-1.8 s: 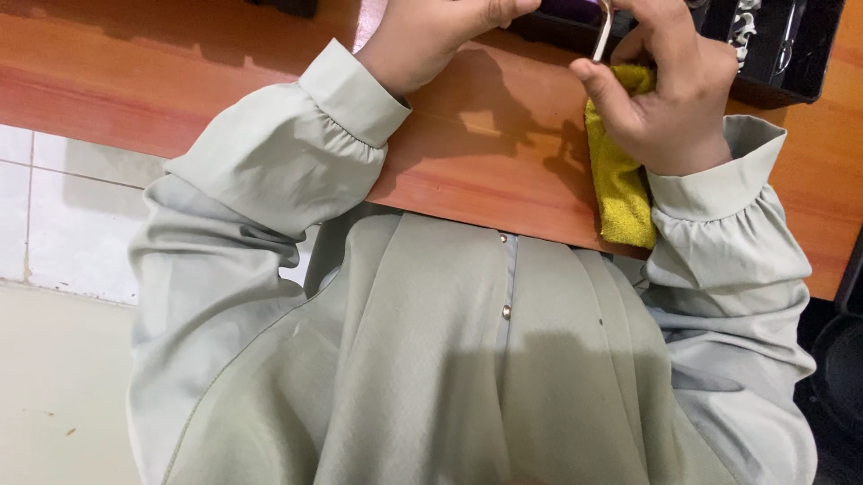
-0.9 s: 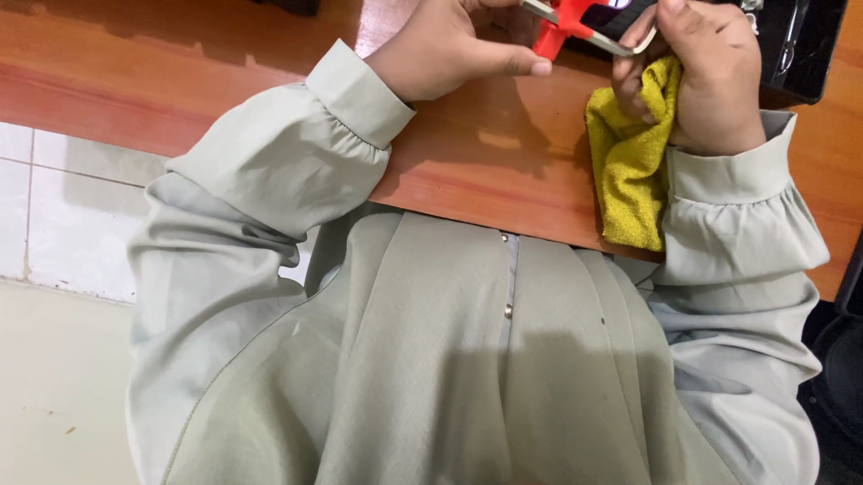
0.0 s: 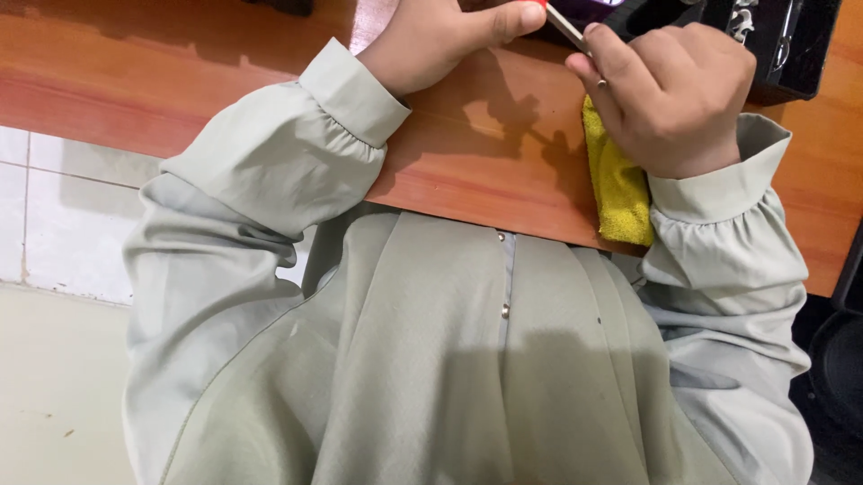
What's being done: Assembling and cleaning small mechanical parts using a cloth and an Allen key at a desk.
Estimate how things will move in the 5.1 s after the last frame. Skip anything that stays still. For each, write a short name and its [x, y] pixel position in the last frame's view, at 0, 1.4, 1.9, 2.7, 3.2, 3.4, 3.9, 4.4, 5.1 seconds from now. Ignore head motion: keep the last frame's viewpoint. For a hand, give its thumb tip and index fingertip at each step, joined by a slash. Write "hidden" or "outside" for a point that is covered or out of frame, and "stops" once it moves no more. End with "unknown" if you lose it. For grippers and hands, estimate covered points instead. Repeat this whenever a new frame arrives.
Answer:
silver Allen key: [566, 27] [557, 60] [565, 74] [560, 74] [559, 85] [558, 94] [567, 89] [563, 96] [569, 91]
red plastic clip: [539, 4] [548, 46] [558, 53] [540, 81] [539, 88] [543, 92] [552, 90] stops
left hand: [533, 20]/[527, 19] [533, 95]/[546, 40] [544, 90]/[551, 35] [531, 104]/[532, 64] [531, 117]/[520, 80] [533, 122]/[528, 82] [546, 118]/[542, 78] [546, 123]/[537, 84] [549, 123]/[545, 78]
right hand: [585, 65]/[601, 38] [574, 65]/[574, 90] [563, 90]/[564, 86] [574, 100]/[598, 98] [573, 109]/[582, 101] [571, 107]/[580, 103] [579, 101]/[588, 103] [573, 107]/[583, 108] [580, 100]/[589, 102]

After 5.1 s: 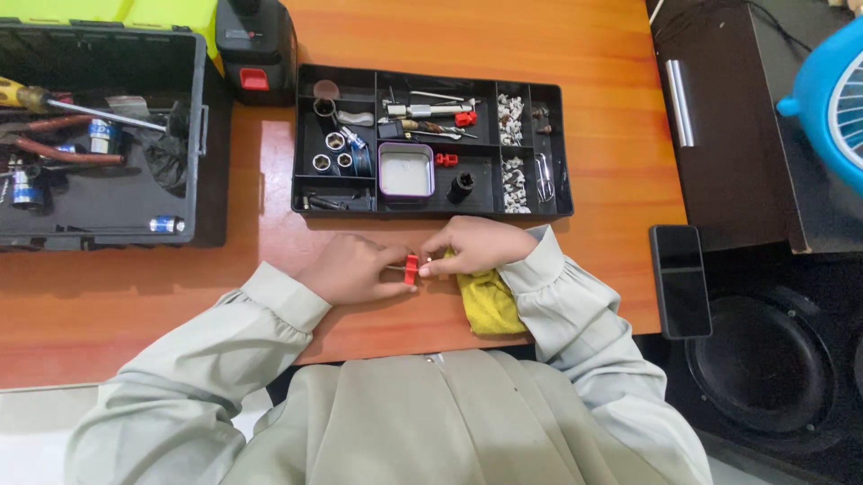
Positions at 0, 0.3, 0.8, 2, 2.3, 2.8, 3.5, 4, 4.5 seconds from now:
silver Allen key: [415, 271] [412, 270] [405, 260] [372, 253] [374, 255] [371, 282] [324, 214] stops
red plastic clip: [411, 269] [412, 270] [414, 261] [375, 230] [379, 213] [386, 212] [376, 260] [379, 253] [380, 264]
yellow cloth: [489, 300] [489, 300] [489, 300] [489, 300] [489, 300] [489, 300] [489, 300] [478, 273] [435, 238]
left hand: [412, 291]/[401, 262] [414, 293]/[401, 263] [411, 287]/[409, 255] [375, 253]/[365, 222] [386, 237]/[371, 203] [393, 239]/[377, 204] [375, 280]/[361, 246] [374, 272]/[362, 242] [377, 272]/[364, 246]
right hand: [422, 277]/[433, 272] [423, 278]/[431, 272] [427, 263]/[428, 260] [427, 248]/[440, 249] [426, 255]/[431, 250] [425, 244]/[433, 240] [429, 239]/[431, 198] [466, 262]/[458, 222] [392, 276]/[370, 238]

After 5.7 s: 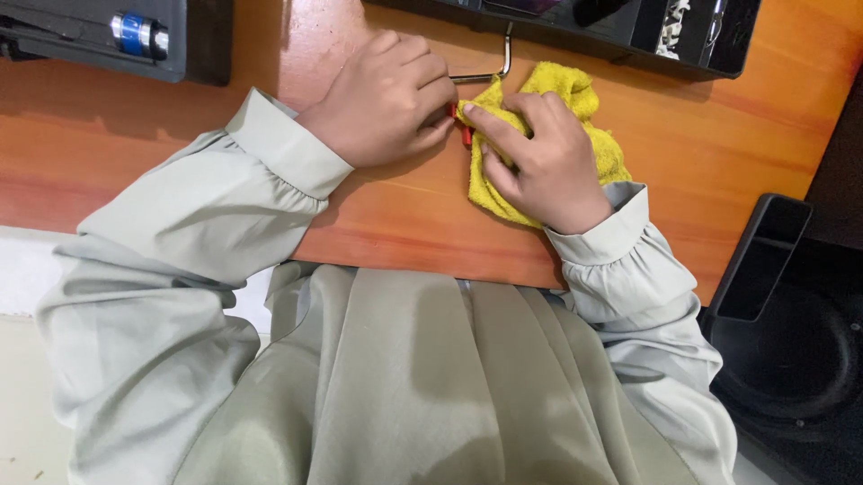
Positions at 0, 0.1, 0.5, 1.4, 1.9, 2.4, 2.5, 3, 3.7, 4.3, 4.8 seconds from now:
left hand: [442, 120]/[436, 102] [441, 119]/[436, 101] [439, 116]/[434, 96] [446, 123]/[446, 93] [447, 131]/[447, 99] [440, 119]/[464, 75] [447, 119]/[481, 73] [457, 109]/[498, 81] [463, 117]/[518, 105] [468, 129]/[481, 87] [467, 135]/[496, 74]
right hand: [490, 143]/[472, 107] [491, 146]/[474, 112] [505, 148]/[497, 128] [489, 145]/[480, 111] [497, 139]/[497, 117] [488, 139]/[481, 104] [487, 139]/[481, 106] [488, 142]/[503, 82] [485, 143]/[493, 121] [511, 130]/[514, 121] [508, 130]/[516, 84]

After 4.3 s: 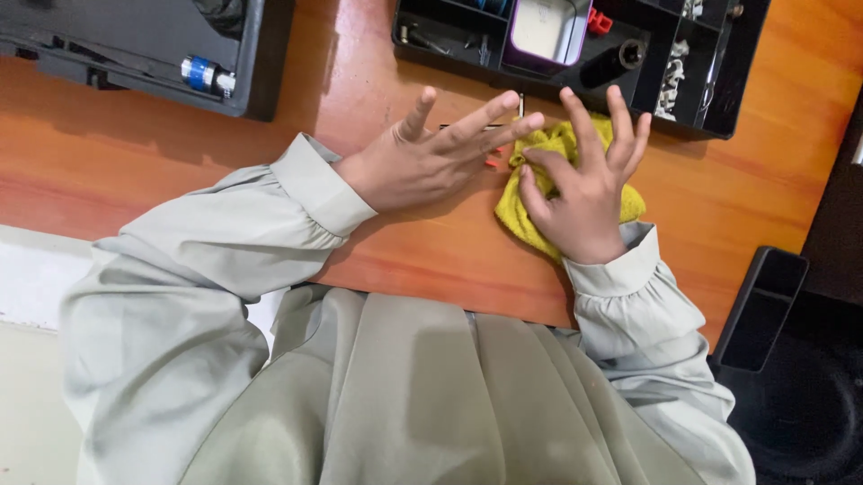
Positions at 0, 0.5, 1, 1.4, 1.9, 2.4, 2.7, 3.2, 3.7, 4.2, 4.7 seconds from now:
red plastic clip: [492, 160] [493, 155] [491, 167] [494, 169] [491, 168] [491, 167] [493, 168] [493, 179] [486, 189] stops
left hand: [484, 168]/[498, 131] [483, 173]/[514, 121] [482, 173]/[512, 129] [478, 165]/[500, 132] [481, 167]/[498, 134] [479, 169]/[499, 135] [480, 168]/[495, 136] [480, 177]/[494, 153] [482, 192]/[482, 170] stops
right hand: [524, 170]/[528, 162] [522, 170]/[531, 129] [528, 173]/[522, 145] [516, 180]/[510, 161] [509, 188]/[499, 166] [508, 188]/[501, 169] [510, 185]/[510, 174] [516, 179]/[517, 156] [506, 189]/[512, 156] [509, 192]/[510, 171] [509, 192]/[517, 170]

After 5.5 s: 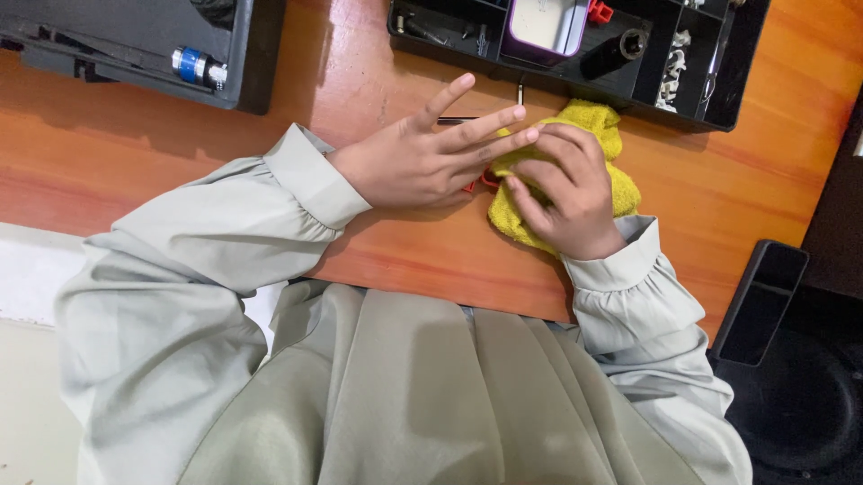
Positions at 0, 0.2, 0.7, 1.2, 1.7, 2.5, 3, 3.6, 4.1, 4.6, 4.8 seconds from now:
left hand: [476, 184]/[481, 155] [475, 186]/[484, 154] [471, 187]/[474, 155] [471, 189]/[485, 151] [472, 190]/[488, 154] [470, 191]/[489, 151] [467, 186]/[491, 151] [469, 190]/[500, 150] [472, 189]/[507, 146] stops
right hand: [510, 178]/[517, 167] [499, 186]/[502, 176] [497, 192]/[498, 181] [496, 193]/[499, 179] [497, 191]/[506, 181] [499, 197]/[501, 180] [498, 201]/[494, 179] [496, 199]/[494, 176] [497, 195]/[497, 181] [503, 190]/[500, 178] [502, 190]/[499, 176]

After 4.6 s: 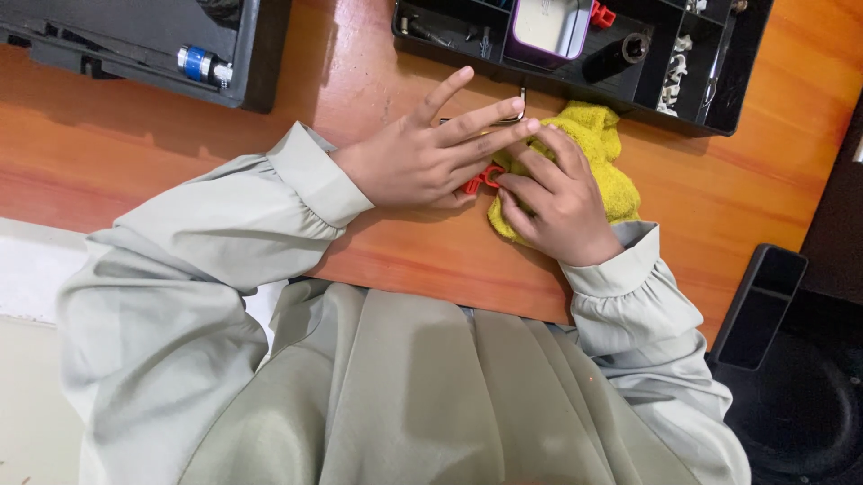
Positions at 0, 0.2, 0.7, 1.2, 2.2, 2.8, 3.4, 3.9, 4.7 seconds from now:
red plastic clip: [483, 179] [484, 180] [484, 185] [488, 182] [499, 184] [500, 181] [496, 184] [497, 177] [494, 175]

